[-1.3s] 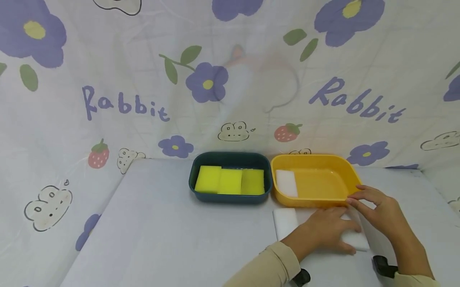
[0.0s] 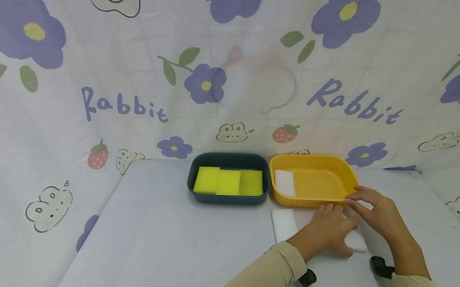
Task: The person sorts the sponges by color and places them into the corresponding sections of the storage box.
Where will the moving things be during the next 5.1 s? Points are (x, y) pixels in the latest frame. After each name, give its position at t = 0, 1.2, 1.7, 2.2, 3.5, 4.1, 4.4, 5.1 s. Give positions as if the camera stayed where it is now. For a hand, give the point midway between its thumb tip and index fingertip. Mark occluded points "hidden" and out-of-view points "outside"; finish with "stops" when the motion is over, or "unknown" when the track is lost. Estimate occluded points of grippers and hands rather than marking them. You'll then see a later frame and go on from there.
white sponge: (353, 234) (346, 236) (347, 223) (317, 181) (308, 186) stops
left hand: (347, 233) (339, 234) (339, 220) (315, 182) (306, 187) (304, 185) (304, 184) (305, 175)

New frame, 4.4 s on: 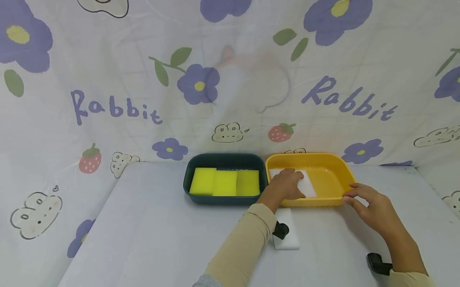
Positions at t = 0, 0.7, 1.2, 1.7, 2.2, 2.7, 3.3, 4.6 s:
white sponge: (286, 228) (286, 228) (286, 228) (286, 228) (286, 228) (288, 230) (289, 231) (325, 176)
left hand: (301, 183) (301, 174) (293, 171) (293, 199) (285, 227) (287, 227) (287, 226) (318, 176)

